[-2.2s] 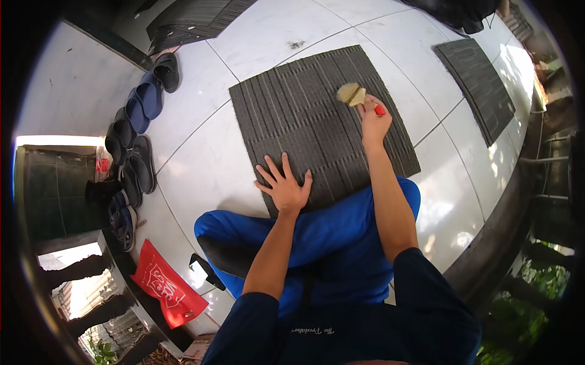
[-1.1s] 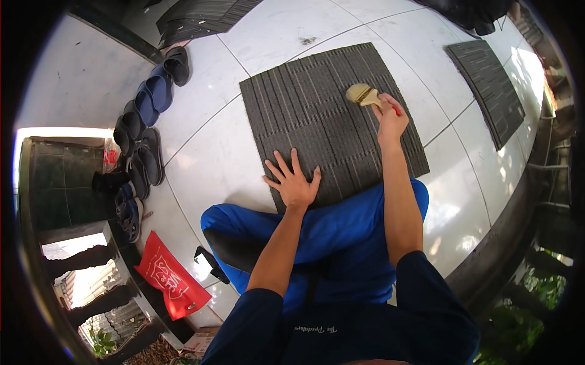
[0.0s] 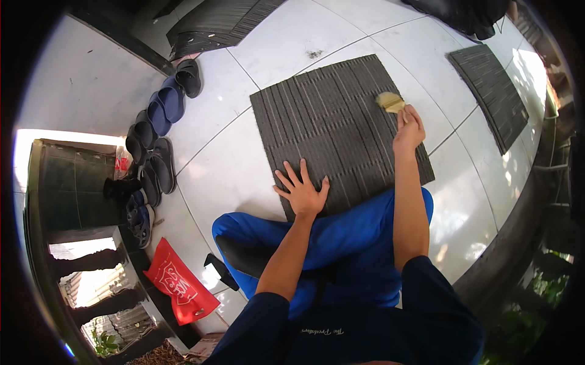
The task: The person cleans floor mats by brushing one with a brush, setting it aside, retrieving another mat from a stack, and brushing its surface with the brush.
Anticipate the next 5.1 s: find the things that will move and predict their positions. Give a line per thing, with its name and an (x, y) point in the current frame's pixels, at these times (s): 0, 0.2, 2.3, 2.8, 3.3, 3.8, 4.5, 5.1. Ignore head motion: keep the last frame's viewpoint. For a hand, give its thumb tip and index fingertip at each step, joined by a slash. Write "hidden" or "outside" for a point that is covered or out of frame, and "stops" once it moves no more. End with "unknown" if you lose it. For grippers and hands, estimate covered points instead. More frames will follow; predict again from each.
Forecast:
paintbrush with red-tipped wooden handle: (396, 107) (447, 119) (456, 181) stops
right hand: (409, 113)/(408, 107) (460, 129)/(458, 120) unknown

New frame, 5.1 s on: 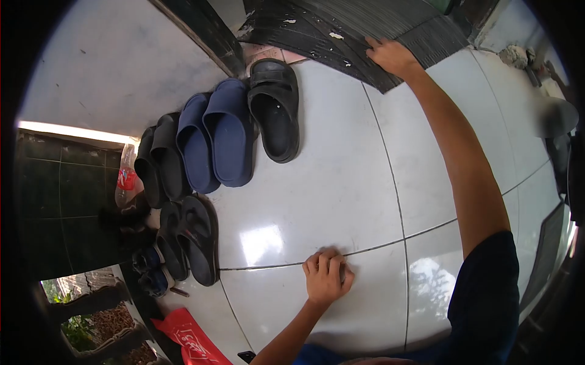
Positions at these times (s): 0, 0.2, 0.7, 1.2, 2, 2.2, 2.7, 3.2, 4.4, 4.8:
paintbrush with red-tipped wooden handle: (478, 344) (478, 344) (478, 344) (478, 344) (478, 344) (478, 344) (481, 346) (487, 348) (459, 351) (490, 326)
gray striped mat with notched corner: (361, 16) outside outside (412, 259) (410, 253) (409, 243) (420, 264) (435, 295) (429, 286) (429, 286)
left hand: (346, 268)/(344, 261) (345, 267)/(343, 260) (346, 267)/(341, 259) (329, 278)/(332, 272) (319, 306)/(303, 295) (317, 287)/(289, 275) (348, 320)/(307, 305) (364, 359)/(354, 347) unknown
right hand: (382, 53)/(371, 45) (384, 33)/(380, 28) (445, 1)/outside (431, 359)/outside (472, 349)/(476, 344) (474, 344)/(475, 344) (471, 342)/(473, 345) (487, 356)/(488, 349) (458, 350)/(464, 342) (486, 326)/(492, 316)

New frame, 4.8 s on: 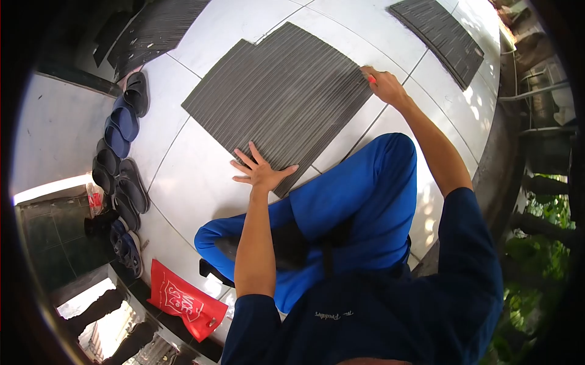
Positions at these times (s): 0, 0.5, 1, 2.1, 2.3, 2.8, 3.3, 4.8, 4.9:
paintbrush with red-tipped wooden handle: (368, 77) (365, 66) (356, 61) (369, 93) (310, 183) (299, 179) (256, 183) (294, 110) (252, 154)
left hand: (299, 169)/(249, 145) (299, 170)/(248, 146) (299, 174)/(252, 151) (309, 189)/(266, 167) (306, 194)/(266, 167) (306, 191)/(265, 160) (228, 170)/(191, 176) (261, 188)/(230, 179) (261, 187)/(231, 177)
right hand: (365, 80)/(359, 70) (363, 73)/(354, 60) (355, 68)/(351, 55) (370, 100)/(361, 89) (326, 177)/(309, 170) (314, 170)/(298, 161) (267, 178)/(257, 170) (291, 121)/(285, 113) (261, 159)/(253, 155)

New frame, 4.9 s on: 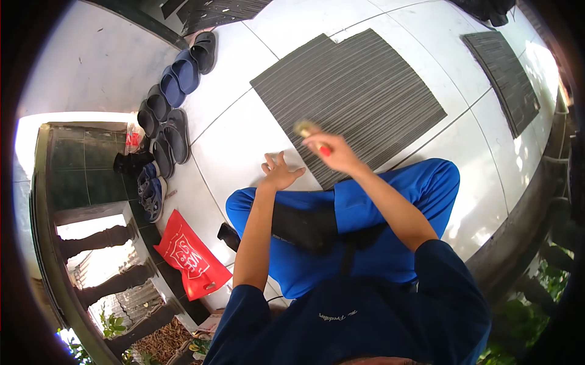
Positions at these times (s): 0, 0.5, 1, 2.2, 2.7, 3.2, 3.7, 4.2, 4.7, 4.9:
paintbrush with red-tipped wooden handle: (313, 136) (314, 131) (327, 114) (320, 98) (297, 121) (287, 133) (291, 127) (292, 124) (269, 138) (327, 64)
left hand: (307, 171)/(280, 153) (313, 178)/(285, 157) (315, 148)/(286, 147) (315, 147)/(285, 147) (311, 155)/(285, 150) (308, 155)/(285, 149) (313, 153)/(286, 152) (316, 149)/(286, 149) stops
right hand: (318, 144)/(311, 138) (319, 137)/(314, 132) (330, 126)/(325, 124) (325, 109)/(320, 106) (306, 129)/(300, 126) (300, 143)/(294, 136) (304, 131)/(298, 128) (308, 122)/(303, 120) (283, 138)/(276, 136) (330, 78)/(326, 75)

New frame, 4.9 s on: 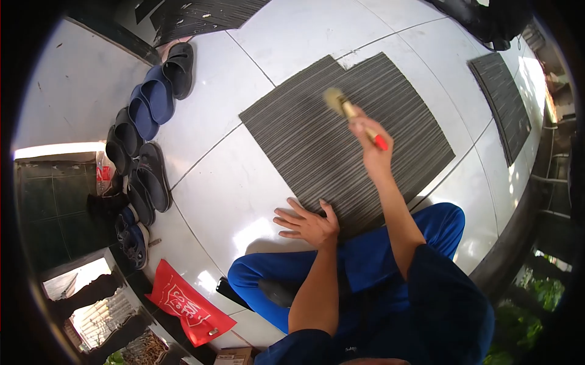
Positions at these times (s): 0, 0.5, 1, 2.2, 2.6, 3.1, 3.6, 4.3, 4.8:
paintbrush with red-tipped wooden handle: (350, 111) (319, 142) (286, 179) (336, 111) (265, 159) (267, 150) (261, 159) (348, 67) (296, 115)
right hand: (355, 131)/(349, 125) (337, 153)/(331, 148) (304, 181)/(297, 180) (337, 132)/(331, 128) (282, 163)/(274, 162) (285, 157)/(279, 153) (273, 169)/(270, 163) (330, 87)/(327, 81) (308, 112)/(304, 110)

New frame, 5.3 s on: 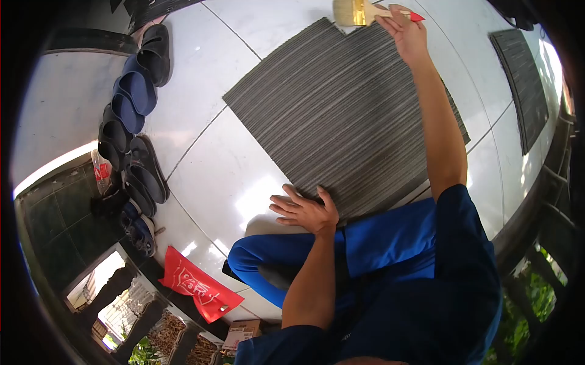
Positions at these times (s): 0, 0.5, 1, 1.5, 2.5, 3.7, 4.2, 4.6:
paintbrush with red-tipped wooden handle: (372, 12) (386, 7) (401, 13) (401, 20) (386, 18) (399, 58) stops
right hand: (396, 7)/(391, 5) outside (409, 6)/(408, 4) (413, 7)/(416, 4) outside (353, 34)/(351, 32) (357, 33)/(351, 29) (354, 30)/(351, 28)

